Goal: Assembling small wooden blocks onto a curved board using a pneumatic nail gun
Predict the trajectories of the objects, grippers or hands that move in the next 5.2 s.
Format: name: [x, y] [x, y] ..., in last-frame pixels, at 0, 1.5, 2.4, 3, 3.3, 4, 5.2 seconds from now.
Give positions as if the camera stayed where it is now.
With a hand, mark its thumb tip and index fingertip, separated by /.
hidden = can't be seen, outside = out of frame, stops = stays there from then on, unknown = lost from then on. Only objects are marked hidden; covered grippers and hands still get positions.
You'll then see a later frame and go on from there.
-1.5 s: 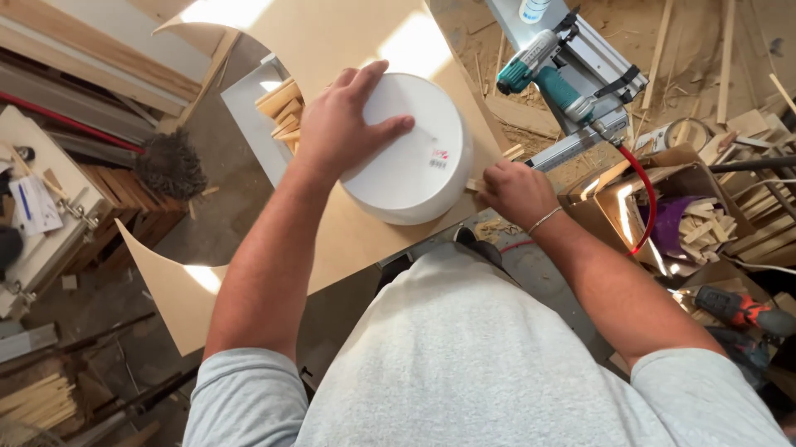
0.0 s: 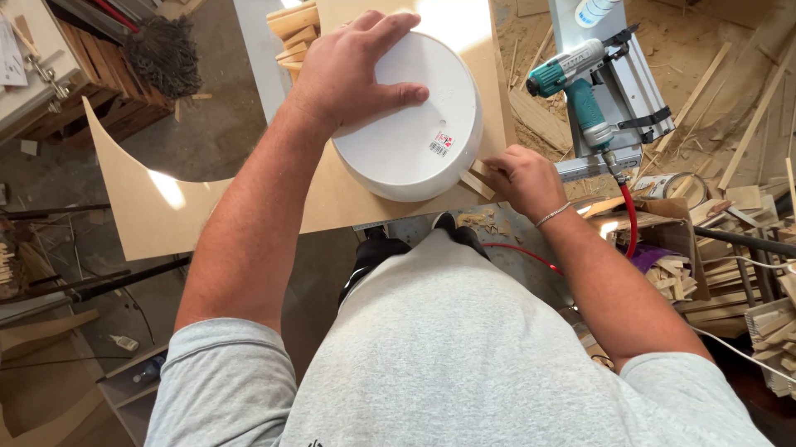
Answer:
left hand: [426, 94]/[412, 21] [425, 95]/[413, 23] [424, 91]/[419, 14] [425, 89]/[411, 13] [419, 92]/[405, 16] [433, 149]/[437, 72] [394, 148]/[385, 113]
right hand: [487, 173]/[487, 164] [489, 187]/[498, 181] [483, 185]/[494, 180] [479, 184]/[491, 178] [495, 180]/[502, 176] [458, 212]/[468, 201] [470, 182]/[488, 168]

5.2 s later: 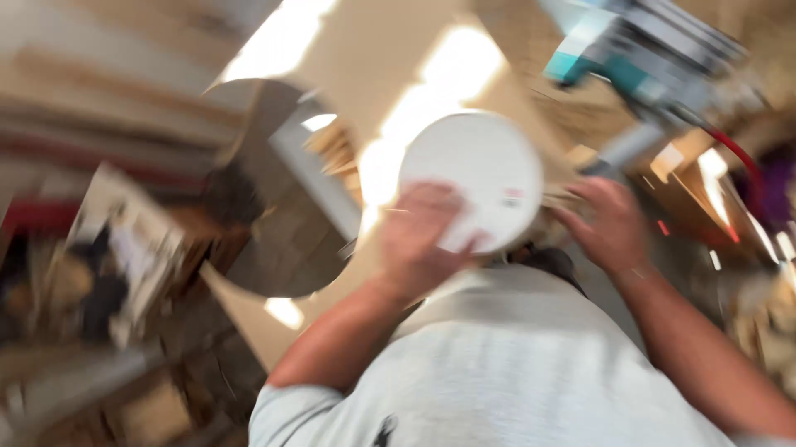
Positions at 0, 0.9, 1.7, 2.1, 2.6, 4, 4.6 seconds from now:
small wooden block: hidden hidden [558, 191] [557, 191] [540, 185] [551, 185] [559, 181]
small wooden block: hidden hidden [555, 204] [553, 202] [537, 195] [547, 204] [550, 205]
left hand: [485, 231]/[466, 206] [480, 263]/[465, 225] [468, 227]/[459, 188] [467, 229]/[459, 186] [464, 230]/[459, 186] [596, 244]/[571, 216] [553, 220]/[552, 223]
right hand: [554, 209]/[567, 188] [571, 212]/[579, 179] [562, 210]/[571, 188] [554, 208]/[561, 186] [539, 200]/[550, 182] [560, 183]/[555, 175] [572, 175]/[559, 178]

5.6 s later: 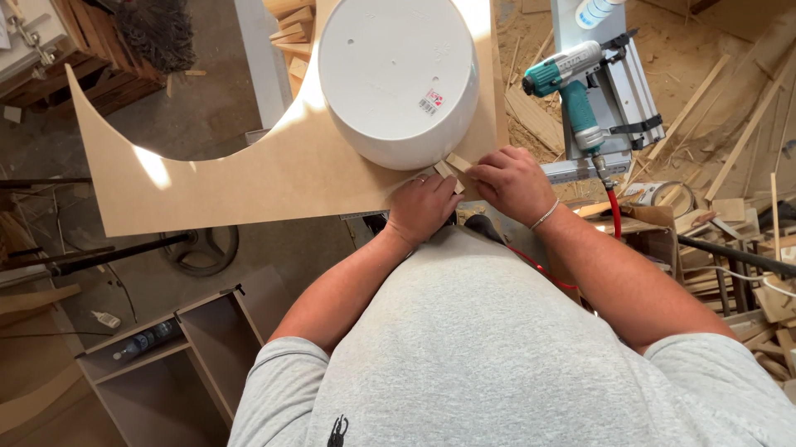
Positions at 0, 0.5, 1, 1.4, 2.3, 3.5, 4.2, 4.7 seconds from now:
left hand: [458, 193]/[451, 180] [457, 195]/[451, 179] [458, 196]/[453, 177] [461, 199]/[455, 166] [465, 199]/[459, 162] [459, 206]/[454, 161] [450, 210]/[443, 175] [405, 201]/[404, 194]
right hand: [478, 179]/[474, 175] [471, 186]/[469, 177] [467, 187]/[465, 178] [485, 185]/[479, 167] [491, 195]/[490, 190] [493, 207]/[492, 190] [492, 208]/[493, 192] [482, 202]/[484, 190]

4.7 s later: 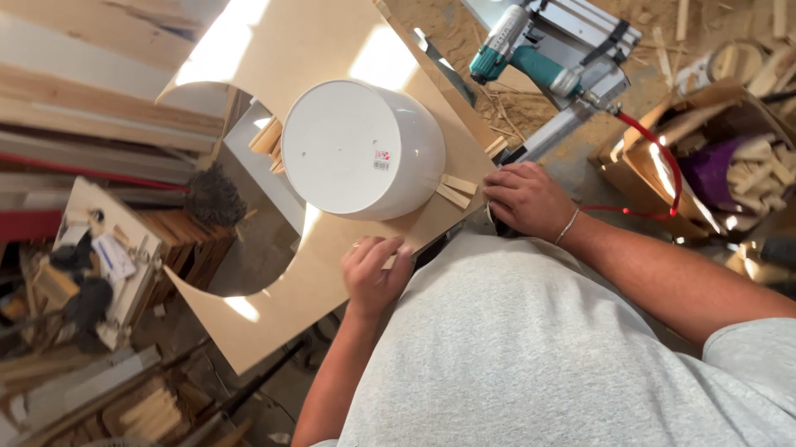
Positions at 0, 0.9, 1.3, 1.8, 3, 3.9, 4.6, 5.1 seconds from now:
left hand: [410, 245]/[405, 241] [364, 176]/[341, 158] [364, 163]/[344, 154] [363, 153]/[350, 146] [358, 147]/[349, 142] [356, 149]/[348, 147] stops
right hand: [489, 202]/[484, 191] [478, 225]/[485, 191] [476, 220]/[484, 189] [480, 214]/[484, 188] [481, 212]/[483, 186] [467, 188]/[472, 185] [470, 188]/[474, 183] [470, 179]/[468, 170]

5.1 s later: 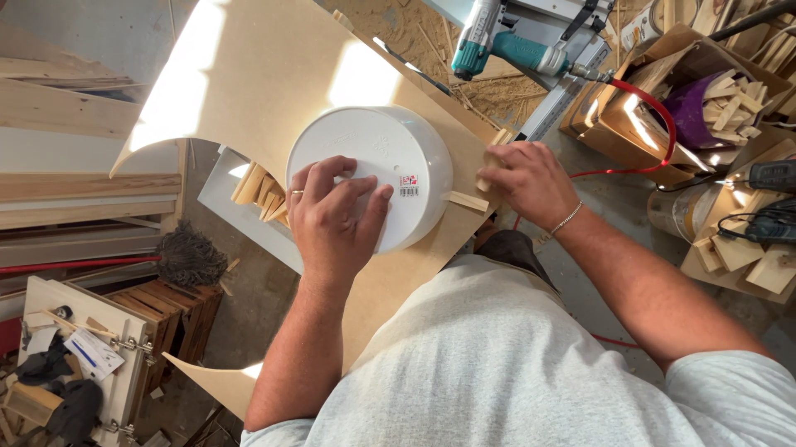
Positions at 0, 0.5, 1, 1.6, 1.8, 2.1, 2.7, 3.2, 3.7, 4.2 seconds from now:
small wooden block: [485, 181] [470, 185] stops
right hand: [489, 180]/[483, 172] [470, 184]/[468, 175] [479, 213]/[491, 204] [453, 235]/[455, 223] [466, 227]/[464, 219] [472, 207]/[481, 209] [471, 199]/[480, 196] [465, 193]/[470, 178] [473, 180]/[476, 176] [471, 194]/[478, 191]

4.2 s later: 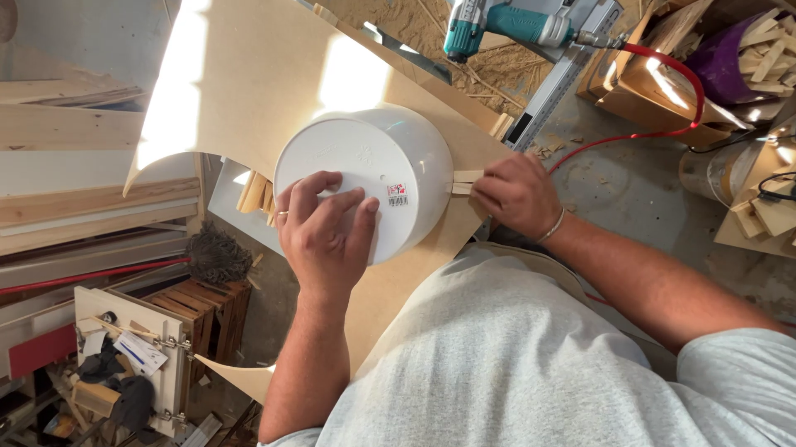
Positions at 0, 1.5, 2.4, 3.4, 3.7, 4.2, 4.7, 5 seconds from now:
left hand: [374, 197]/[360, 193] [376, 192]/[360, 187] [374, 197]/[362, 193] [371, 206]/[356, 207] [368, 213]/[351, 213] [372, 216]/[353, 212] [381, 204]/[366, 201] [380, 202]/[367, 197]
right hand: [472, 189]/[479, 185] [476, 202]/[475, 190] [476, 189]/[482, 175] [472, 193]/[482, 173] [495, 176]/[501, 166] [526, 186]/[528, 180] [513, 172]/[517, 163] [493, 185]/[497, 178]

